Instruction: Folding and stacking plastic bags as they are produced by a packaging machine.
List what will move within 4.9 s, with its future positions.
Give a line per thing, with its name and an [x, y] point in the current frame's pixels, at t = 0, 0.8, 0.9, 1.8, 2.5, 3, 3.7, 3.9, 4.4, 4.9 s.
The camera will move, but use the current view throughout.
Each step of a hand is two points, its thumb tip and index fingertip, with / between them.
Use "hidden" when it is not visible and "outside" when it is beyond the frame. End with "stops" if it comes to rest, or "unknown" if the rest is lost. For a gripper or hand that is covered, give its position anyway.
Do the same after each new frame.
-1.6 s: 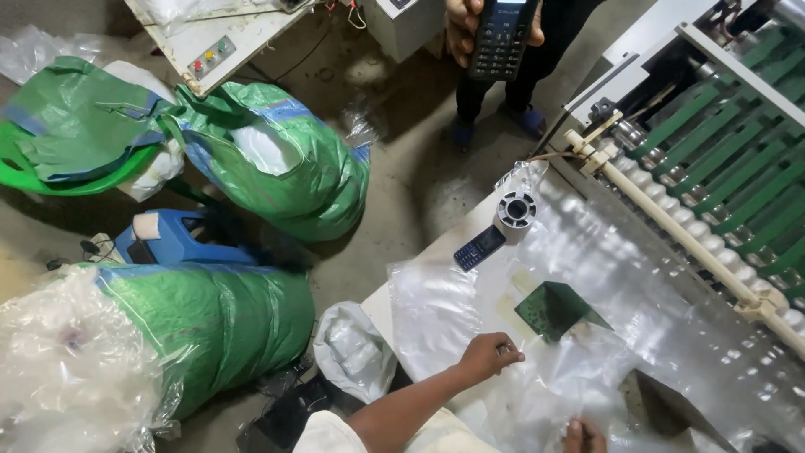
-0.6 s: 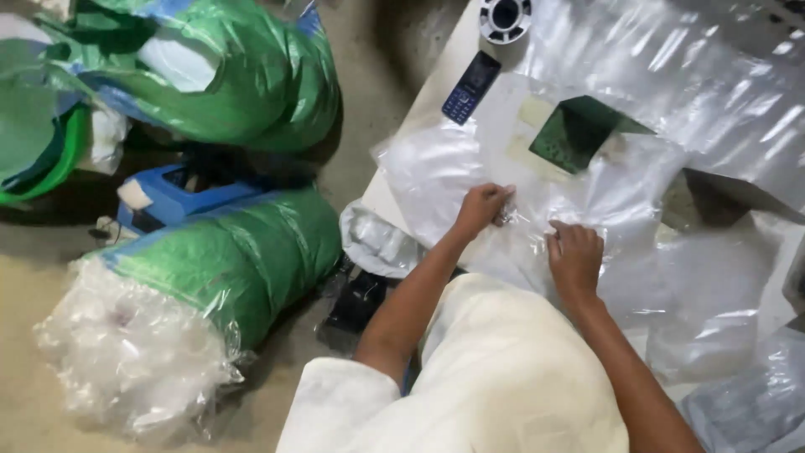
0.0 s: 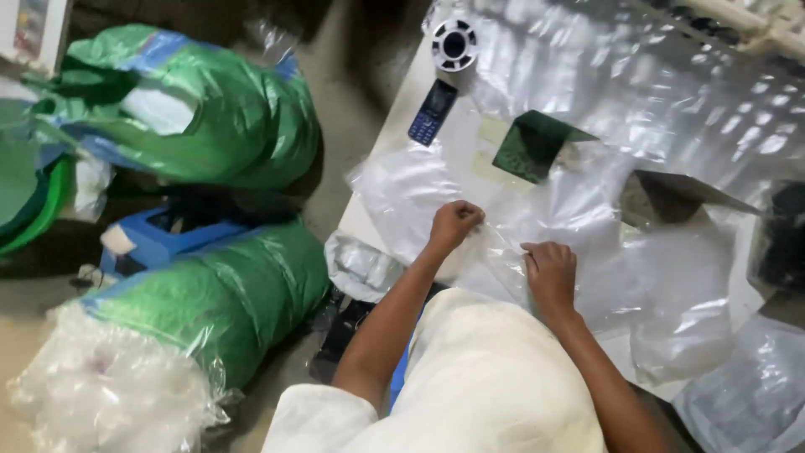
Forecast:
stack of clear plastic bags: [579, 220] [579, 220] [579, 220] [579, 220] [579, 220] [579, 220] [557, 247] [567, 278] [605, 354] [593, 342]
single clear plastic bag: [501, 252] [469, 248] [455, 251] [577, 301] [577, 308] [574, 303] [572, 317] hidden hidden hidden
left hand: [483, 215]/[479, 212] [448, 250]/[438, 251] [407, 252]/[396, 252] [534, 255]/[520, 244] [522, 258]/[514, 250] [520, 256]/[513, 249] [559, 278]/[510, 272] [593, 274]/[545, 262] [615, 369]/[583, 352] [592, 353]/[566, 309]
right hand: [526, 258]/[524, 249] [530, 236]/[478, 230] [497, 249]/[492, 229] [633, 323]/[651, 314] [655, 324]/[658, 316] [630, 327]/[655, 320] [568, 250]/[615, 222] [578, 255]/[595, 250] [648, 357]/[662, 321] [664, 309]/[609, 291]

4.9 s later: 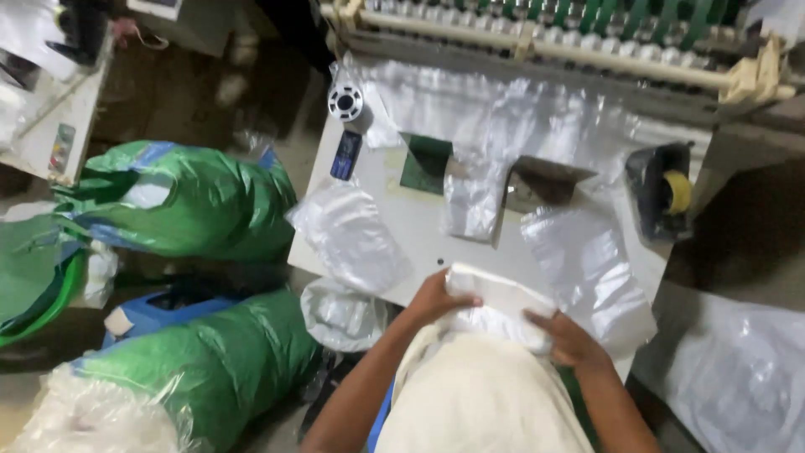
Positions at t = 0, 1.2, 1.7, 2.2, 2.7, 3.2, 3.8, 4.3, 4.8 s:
stack of clear plastic bags: [499, 306] [521, 255] [521, 259] [531, 265] [494, 274] [521, 304] [524, 283] [468, 274] [468, 271]
single clear plastic bag: hidden [389, 224] [407, 237] [415, 247] [449, 258] [516, 294] [519, 278] [468, 274] [468, 271]
left hand: [483, 306]/[467, 278] [421, 263]/[389, 235] [409, 268]/[405, 254] [404, 261]/[396, 259] [477, 270]/[475, 268] [500, 252]/[505, 260] [583, 309]/[584, 309] [474, 297]/[482, 284] [559, 296]/[522, 247]
right hand: [525, 251]/[507, 259] [506, 275]/[521, 262] [505, 274]/[523, 263] [512, 275]/[529, 266] [492, 291]/[501, 282] [530, 311]/[520, 287] [525, 290]/[515, 279] [579, 245]/[631, 228] [576, 278]/[605, 252]

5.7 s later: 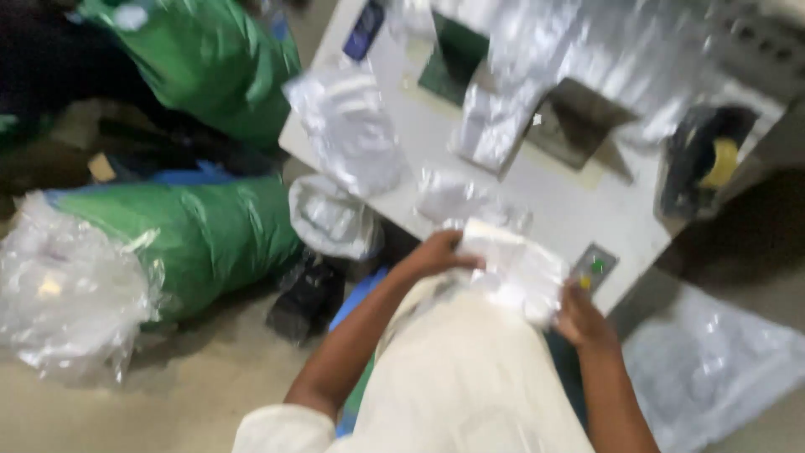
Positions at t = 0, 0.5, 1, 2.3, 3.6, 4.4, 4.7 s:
stack of clear plastic bags: [465, 201] hidden hidden [509, 249] [501, 231] [560, 282] [587, 254]
stack of clear plastic bags: [513, 268] [456, 195] [470, 207] [511, 232] [510, 221] [568, 277] [595, 251]
single clear plastic bag: hidden hidden hidden [364, 126] [447, 187] [550, 262] [585, 249]
left hand: [482, 266]/[476, 247] [460, 194]/[445, 184] [458, 221]/[461, 190] [406, 166]/[388, 158] [474, 198]/[475, 201] [560, 215]/[559, 219] [605, 263]/[610, 256]
right hand: [575, 275]/[551, 277] [452, 210]/[464, 215] [470, 206]/[478, 203] [524, 256]/[541, 240] [537, 245]/[540, 242] [583, 288]/[598, 284] [568, 276]/[594, 276]

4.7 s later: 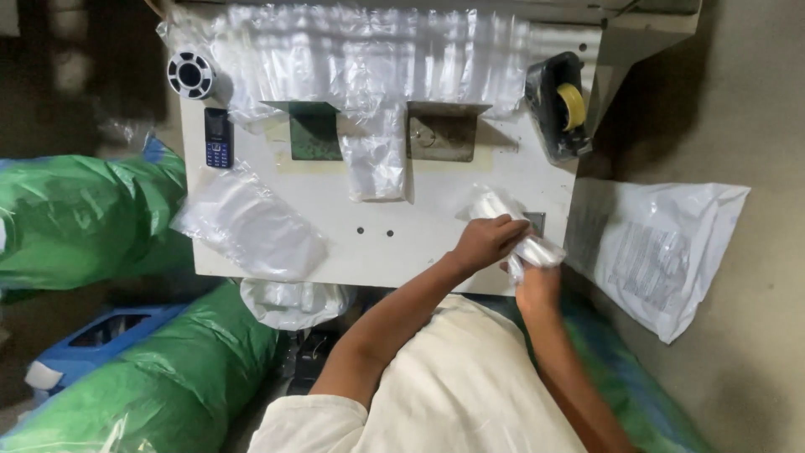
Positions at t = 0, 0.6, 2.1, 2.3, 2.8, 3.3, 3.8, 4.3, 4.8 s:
stack of clear plastic bags: [509, 230] [497, 206] [507, 196] stops
stack of clear plastic bags: [513, 226] [497, 203] [507, 193] stops
stack of clear plastic bags: hidden hidden [530, 147] [478, 206] [447, 279] [449, 190] [444, 225] [471, 221] [445, 221]
single clear plastic bag: [506, 226] [497, 204] [507, 194] stops
left hand: [525, 233]/[527, 225] [547, 236]/[553, 236] [368, 173]/[363, 151] [380, 204]/[324, 161] [410, 276]/[399, 250] [436, 219]/[393, 207] [425, 226]/[428, 236] [305, 241]/[298, 246] [294, 246]/[283, 246]
right hand: [506, 257]/[527, 243] [528, 216]/[533, 211] [535, 171]/[560, 111] [512, 256]/[523, 238] [465, 275]/[451, 273] [453, 214]/[457, 208] [447, 240]/[449, 222] [452, 244]/[474, 225] [423, 247]/[442, 218]

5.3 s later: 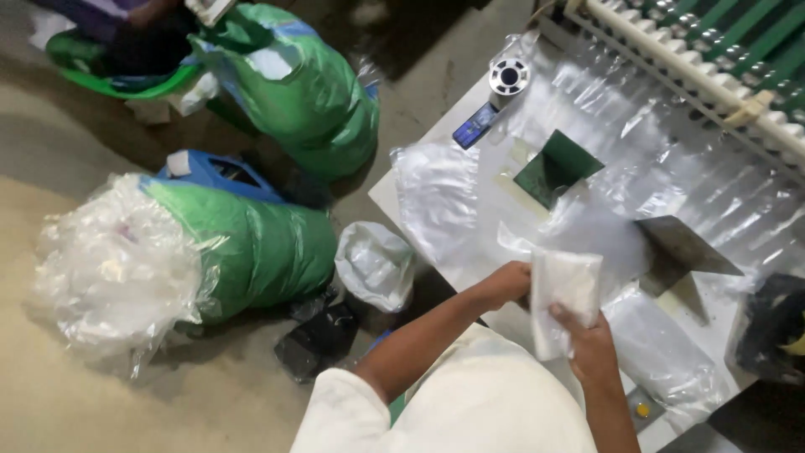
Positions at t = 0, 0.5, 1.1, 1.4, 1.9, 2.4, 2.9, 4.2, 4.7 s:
stack of clear plastic bags: [565, 299] [556, 346] [567, 356] [556, 342] hidden hidden hidden [551, 333] [549, 326]
stack of clear plastic bags: [591, 245] [591, 245] [591, 245] [591, 263] [609, 339] [575, 360] [578, 300] [554, 326] [552, 317]
single clear plastic bag: [522, 245] [534, 304] [567, 356] [556, 342] hidden hidden hidden hidden hidden
left hand: [533, 286]/[551, 290] [587, 319]/[578, 312] [585, 297]/[590, 290] [577, 275]/[541, 248] [565, 359]/[539, 365] [537, 357]/[544, 309] [580, 296]/[565, 290] [530, 328]/[541, 296] [528, 319]/[510, 264]
right hand: [552, 306]/[557, 291] [551, 337]/[561, 327] [585, 369]/[599, 350] [581, 302]/[608, 307] [621, 368]/[629, 388] [606, 338]/[568, 321] [578, 327]/[589, 325] [551, 320]/[580, 342] [547, 337]/[568, 320]

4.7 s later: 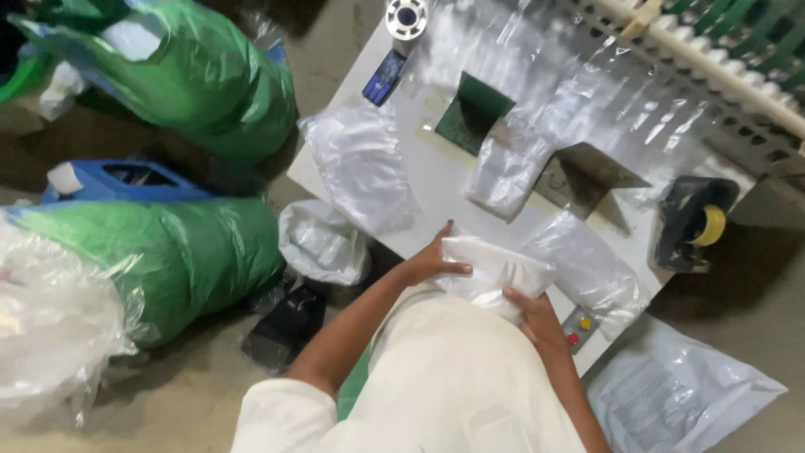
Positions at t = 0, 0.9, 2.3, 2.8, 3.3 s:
stack of clear plastic bags: [497, 274] [524, 273] [503, 244] [505, 267] [493, 256]
stack of clear plastic bags: [497, 268] [530, 264] [510, 241] [519, 265] [511, 258]
single clear plastic bag: hidden [375, 166] [496, 237] [509, 266] [499, 256]
left hand: [475, 275]/[451, 221] [412, 208]/[398, 206] [547, 275]/[547, 268] [509, 276]/[523, 255] [486, 243]/[500, 222]
right hand: [495, 288]/[513, 266] [534, 279]/[556, 273] [525, 278]/[529, 272] [544, 258]/[547, 260] [476, 288]/[485, 260]

